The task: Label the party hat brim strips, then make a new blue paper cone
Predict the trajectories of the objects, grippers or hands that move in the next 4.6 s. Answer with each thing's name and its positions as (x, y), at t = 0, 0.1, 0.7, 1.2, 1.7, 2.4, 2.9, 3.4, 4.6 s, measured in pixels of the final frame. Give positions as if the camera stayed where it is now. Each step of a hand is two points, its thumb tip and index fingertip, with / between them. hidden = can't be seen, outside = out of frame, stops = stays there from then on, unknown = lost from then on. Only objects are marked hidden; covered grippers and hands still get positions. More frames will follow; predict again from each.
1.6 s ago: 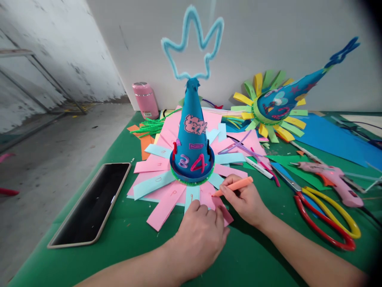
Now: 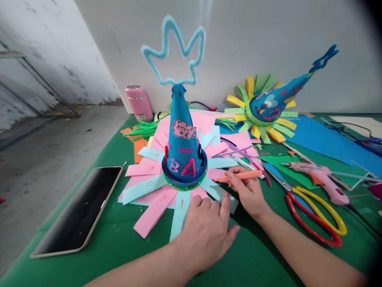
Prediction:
orange marker pen: (239, 176) (237, 177) (238, 184) (235, 185) (235, 185) (233, 186) (240, 180) (255, 179) (257, 168)
left hand: (235, 228)/(225, 198) (235, 229)/(223, 201) (233, 233)/(224, 205) (233, 233)/(225, 207) (233, 234)/(224, 208) (233, 234)/(224, 209) (233, 235)/(224, 208) (233, 234)/(225, 209) (249, 216)/(232, 189)
right hand: (230, 174)/(227, 178) (227, 175)/(226, 180) (228, 184)/(227, 192) (224, 185)/(223, 193) (223, 186)/(223, 194) (221, 187)/(220, 192) (231, 178)/(231, 186) (244, 174)/(239, 172) (247, 168)/(240, 167)

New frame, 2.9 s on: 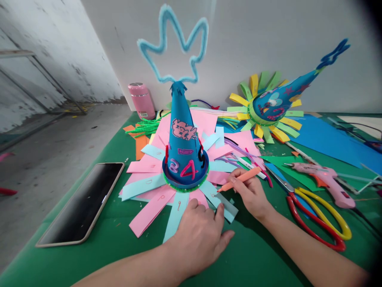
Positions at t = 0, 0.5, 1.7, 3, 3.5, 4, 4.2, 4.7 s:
blue party hat with pink and light blue brim strips: (184, 155) (184, 155) (185, 153) (189, 71) (198, 143) (200, 147) (201, 142) (201, 142)
orange marker pen: (240, 179) (255, 178) (257, 168) hidden (211, 120) (281, 150) (229, 183) (222, 183)
left hand: (230, 234)/(223, 207) (231, 233)/(224, 208) (248, 215)/(232, 188) (269, 265)/(255, 253) outside/(249, 282) (199, 218)/(201, 201) (202, 221)/(200, 204) (202, 221)/(202, 206)
right hand: (230, 177)/(230, 185) (244, 173)/(239, 171) (247, 166)/(240, 166) unknown

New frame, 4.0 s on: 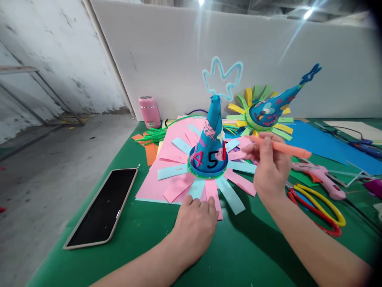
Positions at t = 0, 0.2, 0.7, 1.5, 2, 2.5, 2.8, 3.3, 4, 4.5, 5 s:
orange marker pen: (279, 147) (239, 178) (231, 180) (233, 179) (250, 177) (250, 181) (244, 186) (230, 184) stops
left hand: (213, 213)/(213, 199) (216, 216)/(212, 201) (216, 216)/(214, 203) (216, 215)/(214, 204) (214, 211)/(207, 216) (201, 209)/(193, 216) (194, 208)/(187, 215) (222, 224)/(217, 208) stops
right hand: (266, 143)/(258, 139) (231, 179)/(224, 179) (221, 182)/(220, 183) (223, 180)/(222, 183) (241, 175)/(237, 174) (241, 179)/(237, 180) (232, 185)/(230, 186) (220, 186)/(219, 189) (219, 187)/(218, 191) (218, 188)/(219, 192) (220, 185)/(219, 188)

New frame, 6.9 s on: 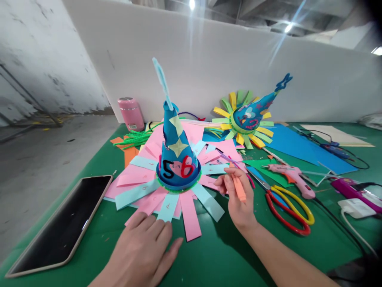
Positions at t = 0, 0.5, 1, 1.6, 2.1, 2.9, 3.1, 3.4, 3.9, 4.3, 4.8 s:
orange marker pen: (238, 184) (232, 184) (225, 197) (207, 190) (205, 192) (204, 193) (204, 193) (212, 188) (233, 182) (188, 138) (186, 142)
left hand: (178, 238)/(172, 239) (213, 239)/(206, 223) (205, 235)/(204, 233) (187, 224)/(191, 220) (189, 227)/(192, 224) (190, 226)/(193, 222) (189, 227)/(192, 225) (190, 226)/(194, 218) (198, 227)/(191, 229) (200, 229)/(192, 232) (202, 229)/(197, 223)
right hand: (227, 177)/(225, 173) (224, 179)/(220, 173) (213, 195)/(208, 180) (196, 192)/(196, 195) (194, 193)/(194, 196) (194, 194)/(192, 199) (193, 195)/(192, 200) (201, 188)/(201, 192) (224, 175)/(222, 166) (169, 157)/(185, 127) (167, 155)/(179, 128)

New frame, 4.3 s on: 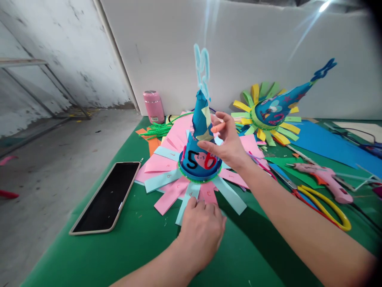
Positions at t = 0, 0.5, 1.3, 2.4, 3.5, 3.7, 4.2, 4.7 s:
orange marker pen: (218, 128) (215, 131) (270, 139) (237, 180) (234, 179) stops
left hand: (223, 216)/(215, 219) (227, 217)/(220, 211) (222, 214)/(217, 202) (222, 212)/(217, 197) (219, 209)/(218, 198) (219, 209)/(218, 198) (217, 210)/(216, 200) (217, 211)/(216, 202)
right hand: (198, 145)/(214, 117) (196, 144)/(209, 117) (257, 131)/(256, 119) (224, 181)/(223, 184) (223, 180)/(220, 183) (221, 181)/(218, 184) stops

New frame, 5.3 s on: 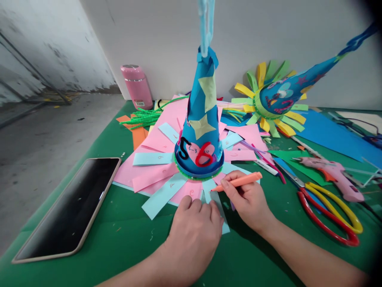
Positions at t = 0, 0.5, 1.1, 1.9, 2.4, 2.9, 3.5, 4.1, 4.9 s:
orange marker pen: (238, 182) (238, 182) (237, 182) (257, 186) (240, 184) (239, 185) (237, 185) (249, 180) (277, 161)
left hand: (215, 217)/(215, 207) (218, 217)/(215, 206) (214, 217)/(215, 205) (212, 219)/(215, 204) (217, 216)/(215, 199) (217, 216)/(216, 201) (217, 216)/(215, 201) (217, 216)/(216, 201) (230, 234)/(220, 243)
right hand: (224, 182)/(221, 187) (224, 182)/(220, 186) (223, 181)/(218, 187) (237, 182)/(233, 182) (225, 183)/(225, 188) (224, 185)/(225, 189) (222, 185)/(222, 189) (233, 178)/(233, 182) (254, 159)/(268, 142)

